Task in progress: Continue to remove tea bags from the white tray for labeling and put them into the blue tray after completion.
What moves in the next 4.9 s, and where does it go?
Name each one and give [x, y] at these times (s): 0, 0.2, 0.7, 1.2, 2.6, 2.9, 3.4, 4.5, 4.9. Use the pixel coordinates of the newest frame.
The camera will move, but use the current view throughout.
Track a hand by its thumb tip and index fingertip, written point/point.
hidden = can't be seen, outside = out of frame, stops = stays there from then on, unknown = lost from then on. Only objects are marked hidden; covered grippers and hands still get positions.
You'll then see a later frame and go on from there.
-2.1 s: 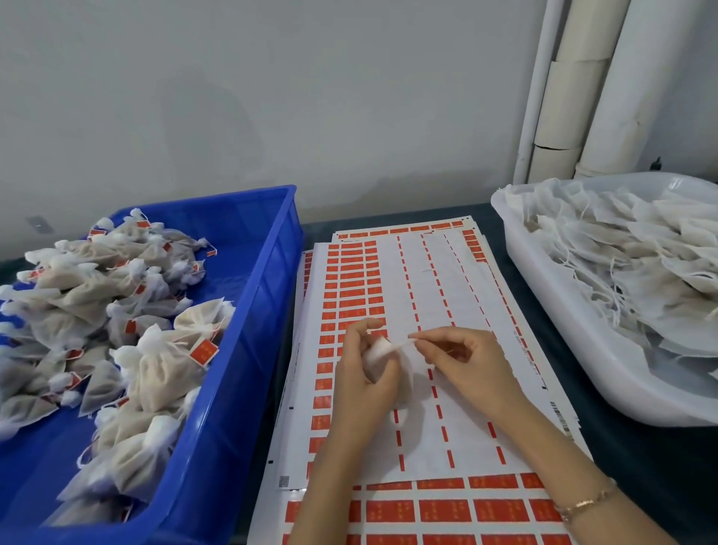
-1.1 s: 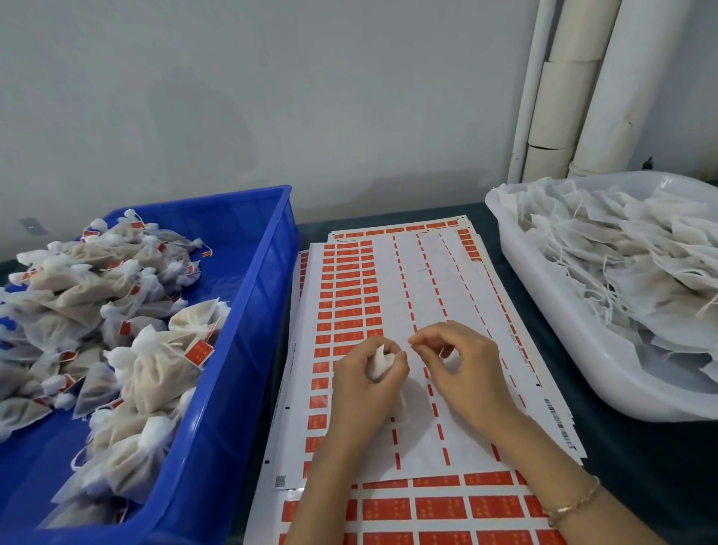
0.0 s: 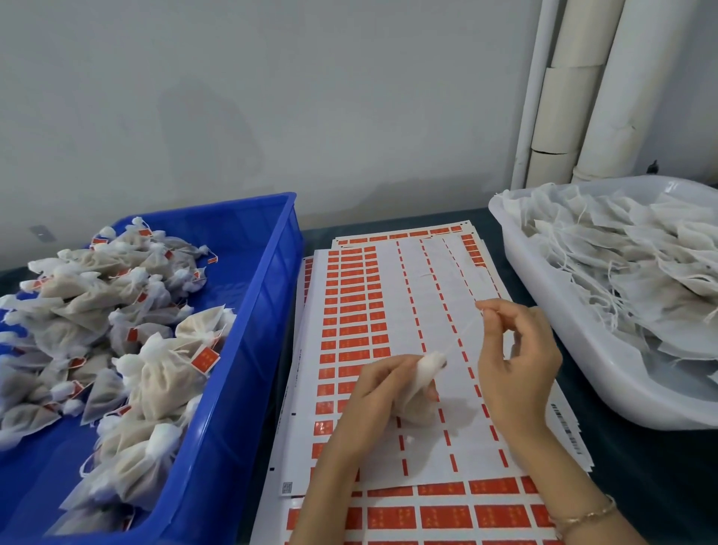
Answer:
white drawstring tea bag: [417, 390] [420, 395] [368, 352] [390, 344] [408, 373] [404, 375] [418, 379] [403, 392] [398, 398]
left hand: [421, 361]/[441, 359] [420, 377]/[430, 392] [364, 336]/[377, 324] [402, 361]/[405, 348] [410, 355]/[420, 350] [402, 351]/[418, 353] [405, 354]/[418, 348] [413, 367]/[415, 362] [412, 371]/[415, 361]
right hand: [488, 312]/[481, 304] [497, 311]/[493, 302] [430, 352]/[423, 347] [408, 373]/[403, 373] [425, 350]/[428, 340] [424, 359]/[424, 358] [421, 366]/[419, 349] [405, 382]/[403, 364] [405, 384]/[397, 367]

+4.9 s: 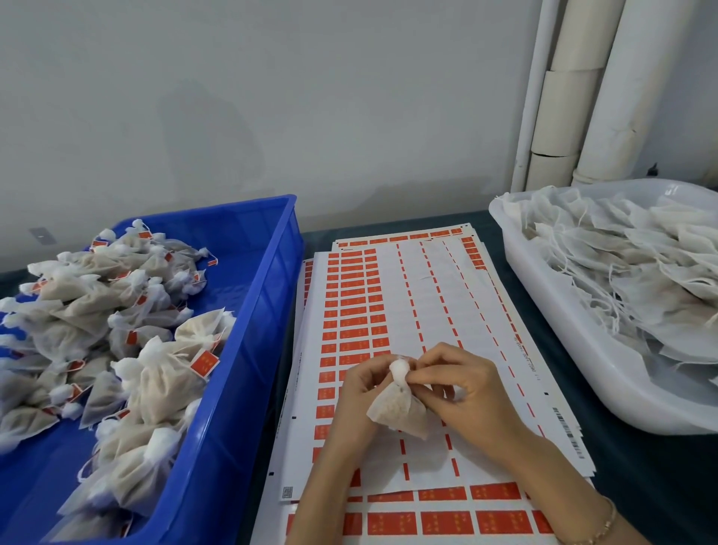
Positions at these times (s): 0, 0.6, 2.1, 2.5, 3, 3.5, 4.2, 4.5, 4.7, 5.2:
white drawstring tea bag: [398, 402] [403, 390] [393, 382] [387, 377] [342, 373] [349, 374] hidden hidden hidden hidden
sheet of red labels: [411, 348] [411, 348] [411, 348] [411, 348] [411, 348] [395, 358] [397, 357] [400, 355] stops
left hand: [412, 375]/[415, 364] [398, 358]/[410, 357] [416, 359]/[419, 364] [411, 356]/[414, 357] [357, 347]/[358, 341] [397, 400]/[385, 357] [399, 395]/[393, 378] [396, 390]/[393, 379] [393, 383]/[392, 381] [378, 364]/[379, 364]
right hand: [405, 388]/[397, 370] [406, 383]/[406, 365] [437, 351]/[443, 350] [437, 349]/[444, 347] [408, 372]/[407, 355] [391, 409]/[391, 348] [393, 404]/[389, 361] stops

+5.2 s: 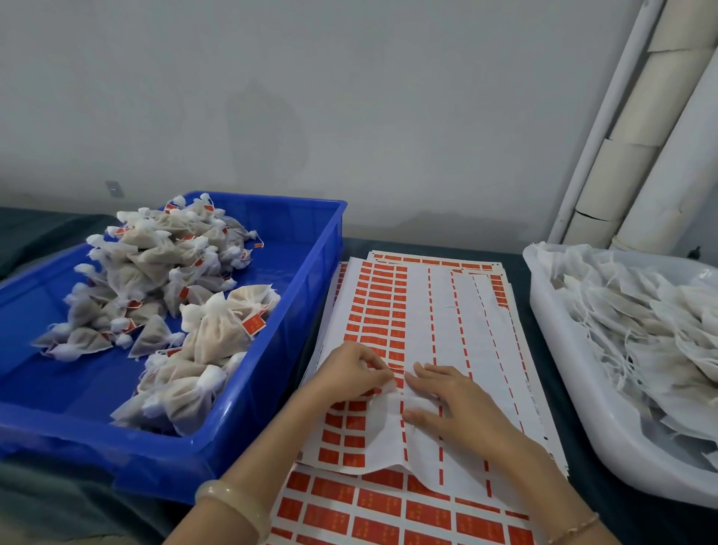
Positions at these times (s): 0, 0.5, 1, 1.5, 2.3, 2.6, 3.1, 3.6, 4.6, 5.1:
white drawstring tea bag: hidden [370, 350] [373, 363] [388, 383] [391, 381] [395, 387] [395, 387] [389, 379] [385, 378] [382, 377]
red sticker label: [394, 381] [408, 364] [432, 369] [412, 388] [445, 355] [452, 355] [434, 375] [430, 373] [426, 370] [420, 366]
left hand: [392, 366]/[393, 367] [410, 345]/[407, 345] [392, 342]/[412, 329] [406, 343]/[411, 327] [426, 375]/[426, 373] [436, 388]/[434, 386] [437, 388]/[440, 380] [426, 374]/[423, 374] [421, 368]/[418, 371] [417, 363]/[413, 367]
right hand: [397, 406]/[403, 365] [397, 402]/[404, 366] [426, 372]/[429, 371] [408, 386]/[398, 374] [445, 358]/[429, 362] [443, 357]/[458, 339] [424, 380]/[438, 368] [424, 380]/[433, 367] [426, 376]/[435, 357] [430, 368]/[428, 361]

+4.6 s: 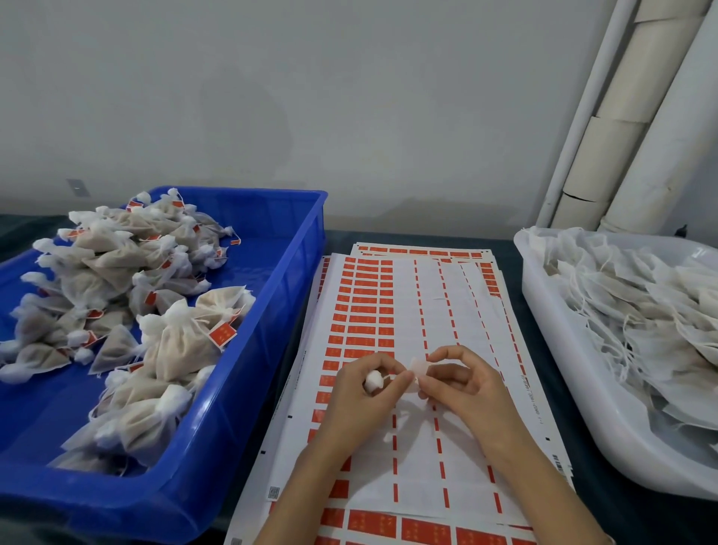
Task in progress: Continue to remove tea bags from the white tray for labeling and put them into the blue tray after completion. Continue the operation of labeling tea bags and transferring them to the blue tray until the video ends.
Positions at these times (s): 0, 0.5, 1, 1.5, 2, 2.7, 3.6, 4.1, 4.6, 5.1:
white drawstring tea bag: [374, 383] [370, 382] [366, 379] [374, 384] [375, 384] [372, 382] [365, 378] [375, 384] [378, 386] [390, 378]
red sticker label: [417, 372] [411, 368] [409, 368] [418, 375] [419, 376] [413, 378] [403, 370] [413, 376] [412, 379] [443, 367]
left hand: [412, 370]/[409, 374] [408, 365]/[403, 369] [402, 362]/[402, 369] [412, 369]/[410, 372] [409, 370]/[412, 370] [404, 364]/[411, 374] [394, 354]/[399, 362] [411, 370]/[412, 369] [412, 377]/[413, 373] [412, 374]/[403, 351]
right hand: [418, 378]/[426, 357] [422, 370]/[419, 362] [421, 375]/[422, 371] [423, 370]/[424, 360] [424, 372]/[423, 364] [422, 371]/[420, 364] [415, 387]/[409, 371] [413, 383]/[414, 373] [412, 383]/[414, 378] [442, 363]/[443, 362]

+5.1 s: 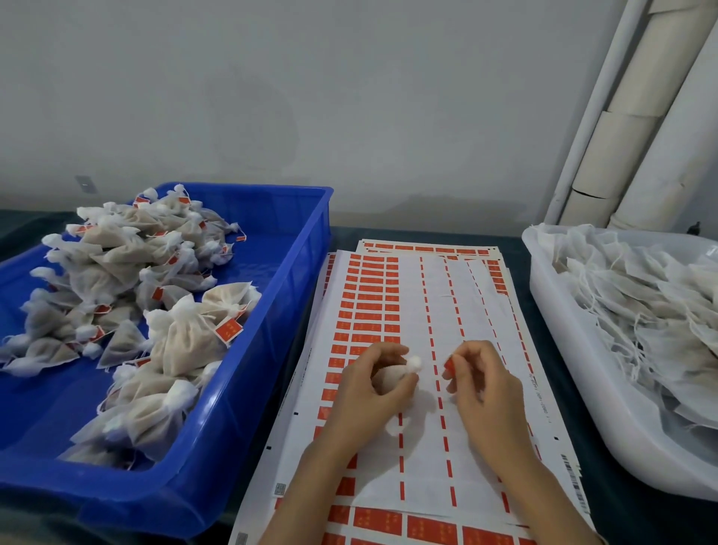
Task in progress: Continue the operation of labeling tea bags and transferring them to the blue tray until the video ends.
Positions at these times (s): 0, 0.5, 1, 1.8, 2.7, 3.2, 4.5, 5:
white drawstring tea bag: [396, 375] [405, 382] [352, 366] [158, 358] hidden hidden hidden hidden
red sticker label: [450, 365] hidden hidden [207, 374] hidden hidden hidden hidden
left hand: [418, 371]/[410, 349] [416, 367]/[419, 360] [382, 369]/[378, 346] [180, 340]/[187, 335] [269, 339]/[264, 309] [673, 361]/[688, 352] outside outside
right hand: [449, 360]/[450, 359] [421, 375]/[417, 363] [359, 335]/[362, 339] [172, 335]/[186, 324] [297, 368]/[295, 349] [658, 368]/[645, 363] outside outside

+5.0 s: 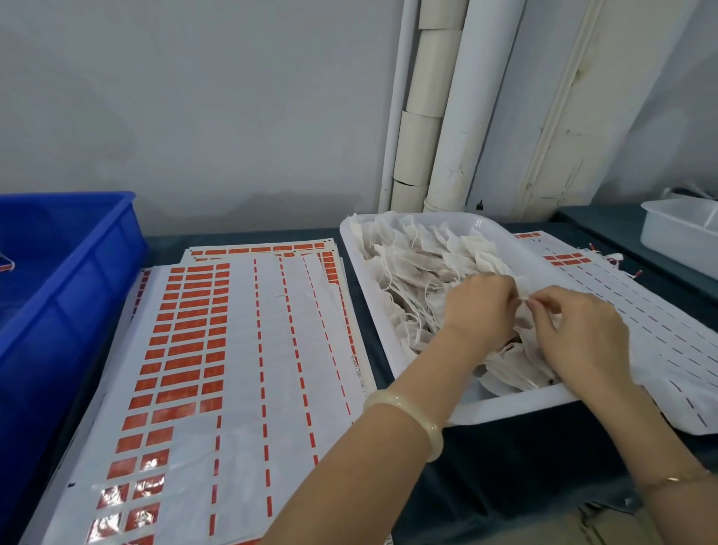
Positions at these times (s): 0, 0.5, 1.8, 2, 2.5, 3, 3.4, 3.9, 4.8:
white drawstring tea bag: [523, 312] [514, 310] [444, 265] [376, 260] [228, 415] [236, 401] [233, 401] [231, 408] [231, 414]
left hand: [517, 291]/[511, 293] [497, 291]/[501, 286] [417, 230]/[420, 231] [355, 217]/[359, 224] [209, 362]/[215, 370] [220, 353]/[220, 353] [224, 354]/[222, 351] [245, 359]/[240, 358] [236, 369]/[241, 373]
right hand: [533, 299]/[529, 299] [528, 294]/[522, 294] [471, 235]/[465, 234] [409, 225]/[405, 223] [245, 363]/[241, 363] [256, 359]/[254, 358] [261, 362]/[256, 359] [253, 367]/[250, 362] [247, 373]/[244, 371]

